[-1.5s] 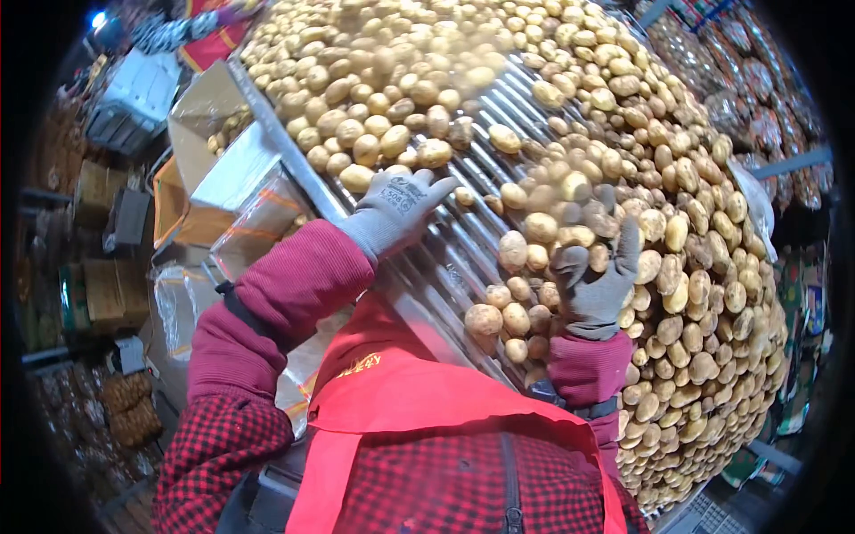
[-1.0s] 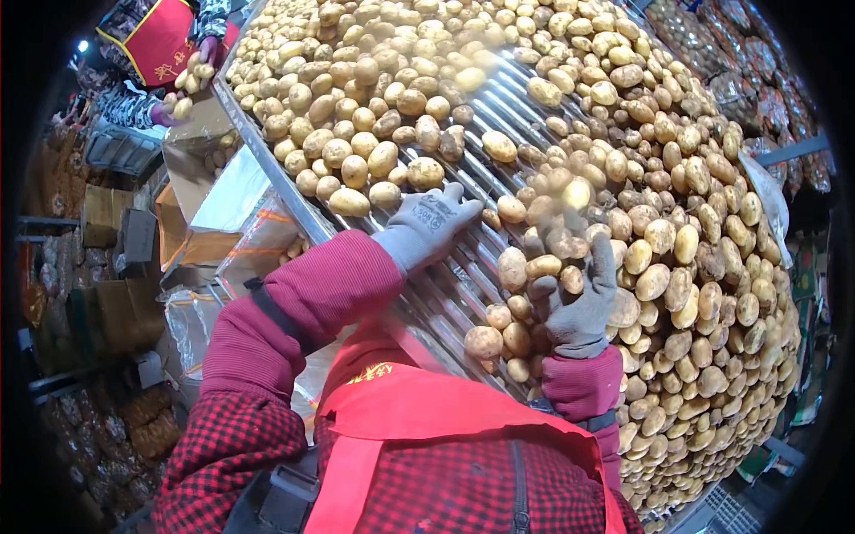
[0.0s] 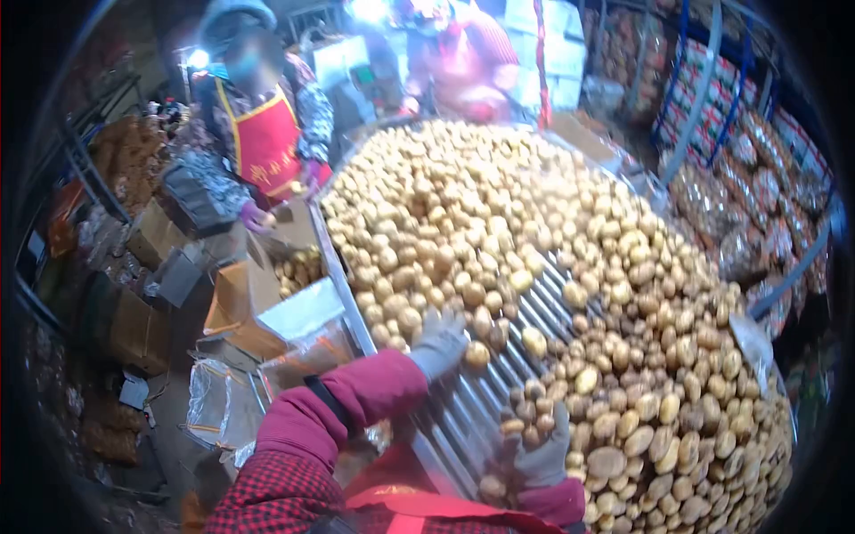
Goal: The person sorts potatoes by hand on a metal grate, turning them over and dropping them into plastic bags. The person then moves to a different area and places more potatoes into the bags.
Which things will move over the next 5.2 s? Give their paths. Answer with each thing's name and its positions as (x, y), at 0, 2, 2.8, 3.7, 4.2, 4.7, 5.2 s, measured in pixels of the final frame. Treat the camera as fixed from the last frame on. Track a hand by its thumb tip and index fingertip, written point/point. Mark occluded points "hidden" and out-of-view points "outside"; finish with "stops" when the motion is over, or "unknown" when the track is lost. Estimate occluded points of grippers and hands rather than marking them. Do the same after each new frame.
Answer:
handful of small potatoes: (537, 425) (437, 385) (186, 402) hidden hidden hidden hidden
left hand: (454, 348)/(455, 339) (401, 449)/(392, 422) (309, 522)/(297, 506) (469, 492)/(479, 475) (538, 506)/(533, 498) (486, 492)/(480, 485) (485, 480)/(490, 466)
right hand: (558, 407)/(536, 391) (443, 376)/(436, 354) (203, 381)/(217, 376) (547, 486)/(524, 476) outside (586, 483)/(577, 463) (496, 439)/(497, 414)

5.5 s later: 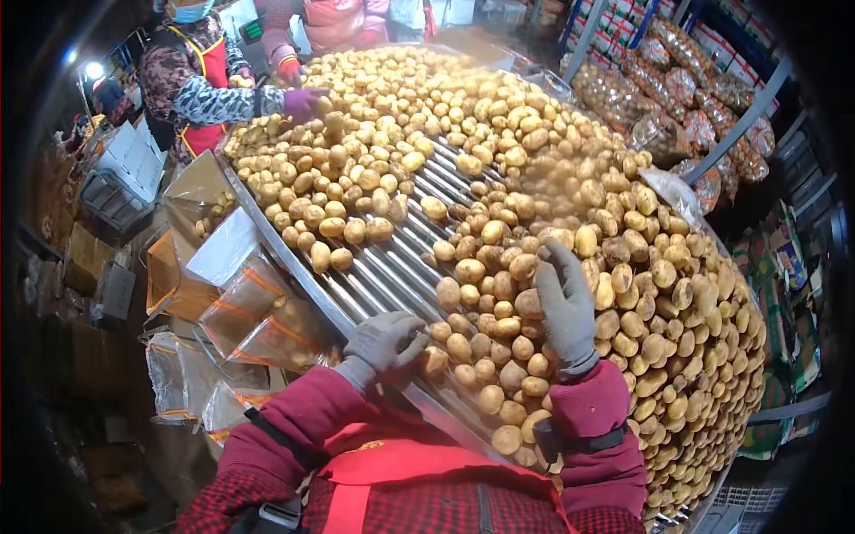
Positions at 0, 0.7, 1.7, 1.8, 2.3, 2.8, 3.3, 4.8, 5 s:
left hand: (425, 341)/(422, 326) (339, 268)/(341, 237) (315, 239)/(317, 224) (317, 237)/(318, 222) (318, 242)/(321, 228) (314, 244)/(317, 230) (315, 244)/(317, 231) (360, 269)/(375, 221) (352, 258)/(368, 220)
right hand: (541, 266)/(548, 243) (594, 257)/(611, 236) (465, 200)/(496, 180) (436, 195)/(463, 172) (395, 279)/(404, 247) (503, 256)/(525, 231) (600, 289)/(629, 255) (508, 246)/(511, 221) (511, 248)/(514, 225)

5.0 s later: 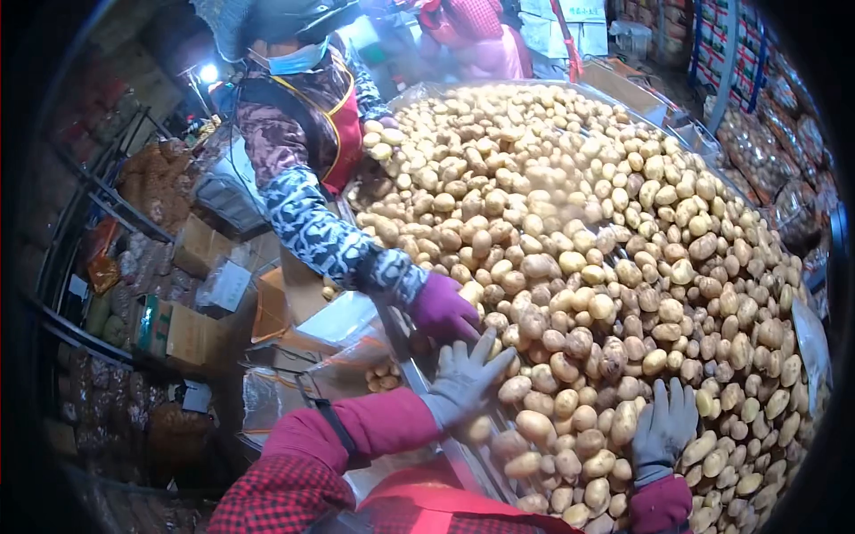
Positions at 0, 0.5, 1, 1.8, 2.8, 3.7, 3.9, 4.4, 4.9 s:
left hand: (482, 386)/(509, 349) (503, 384)/(532, 362) (501, 270)/(512, 256) (607, 247)/(604, 236) (518, 286)/(537, 265) (548, 284)/(567, 265) (542, 284)/(564, 269) (532, 295)/(551, 287) (554, 361)/(580, 333)
right hand: (651, 409)/(663, 384) (650, 407)/(664, 381) (649, 406)/(662, 381) (650, 404)/(662, 379) (649, 406)/(661, 383) (648, 403)/(659, 382) (649, 403)/(659, 381) (649, 403)/(659, 381) (660, 406)/(664, 364)

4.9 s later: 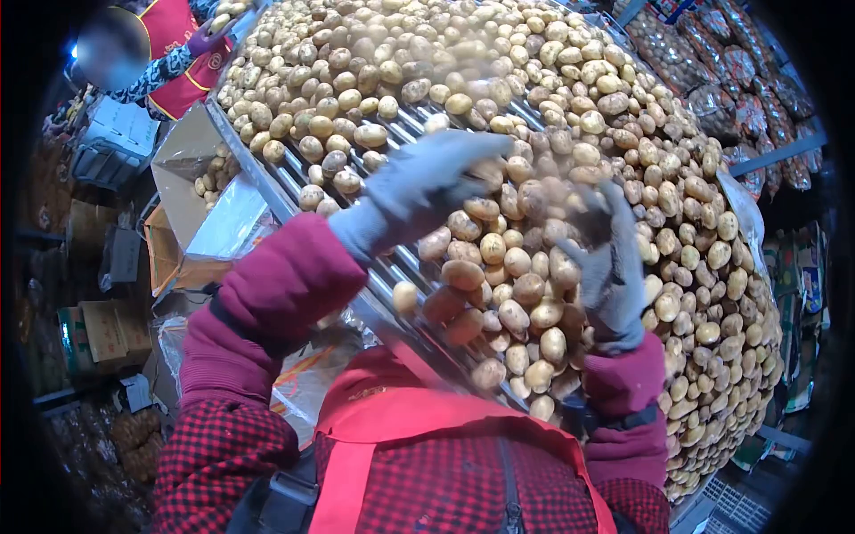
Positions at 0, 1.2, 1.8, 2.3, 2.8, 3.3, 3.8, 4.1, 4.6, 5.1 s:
pair of small reddish potatoes: hidden (572, 298) (576, 301) (546, 299) (454, 326) (498, 363) (438, 352) (402, 365) (333, 364) (352, 357)
couple of yellow potatoes: hidden hidden hidden hidden (323, 257) (280, 309) (251, 350) (265, 437) hidden hidden
left hand: (480, 185)/(505, 150) (475, 259)/(467, 220) (520, 197)/(513, 197) (456, 225)/(472, 220) (345, 249)/(343, 228) (388, 156)/(385, 152) (238, 335)/(245, 318) (246, 428)/(250, 418) (266, 413)/(253, 406) (293, 384)/(283, 366)
right hand: (619, 223)/(607, 183) (610, 275)/(576, 250) (613, 288)/(585, 261) (575, 268)/(539, 251) (466, 302)/(440, 280) (518, 329)/(489, 312) (452, 310)/(412, 308) (401, 324)/(372, 324) (328, 330)/(312, 327) (345, 322)/(325, 327)

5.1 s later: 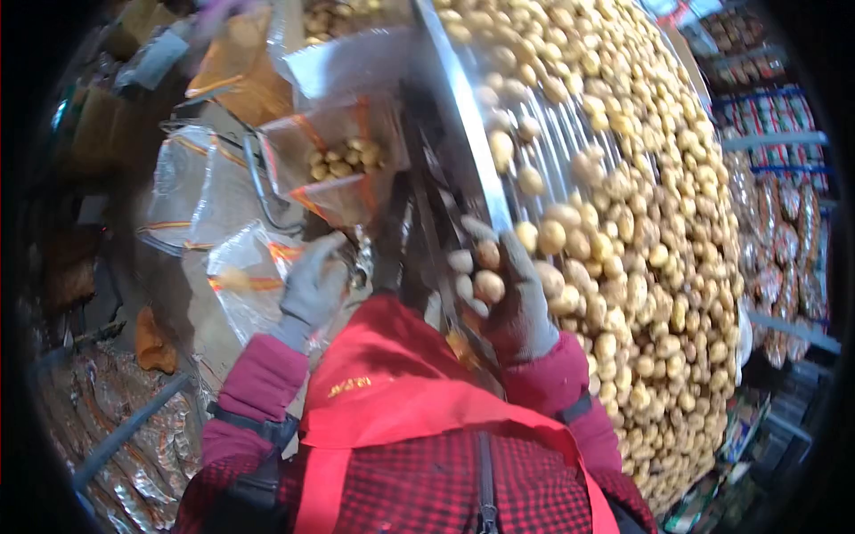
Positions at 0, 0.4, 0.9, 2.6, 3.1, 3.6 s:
pair of small reddish potatoes: (488, 272) (392, 247) (248, 124) hidden hidden hidden
left hand: (338, 268)/(337, 241) (329, 288)/(325, 264) (308, 293)/(300, 267) (484, 388)/(487, 400) (478, 411)/(476, 417) (467, 432)/(468, 436)
right hand: (513, 234)/(467, 225) (395, 204)/(379, 204) (235, 101)/(234, 102) (473, 401)/(486, 391) (477, 421)/(479, 413) (487, 475)/(483, 470)

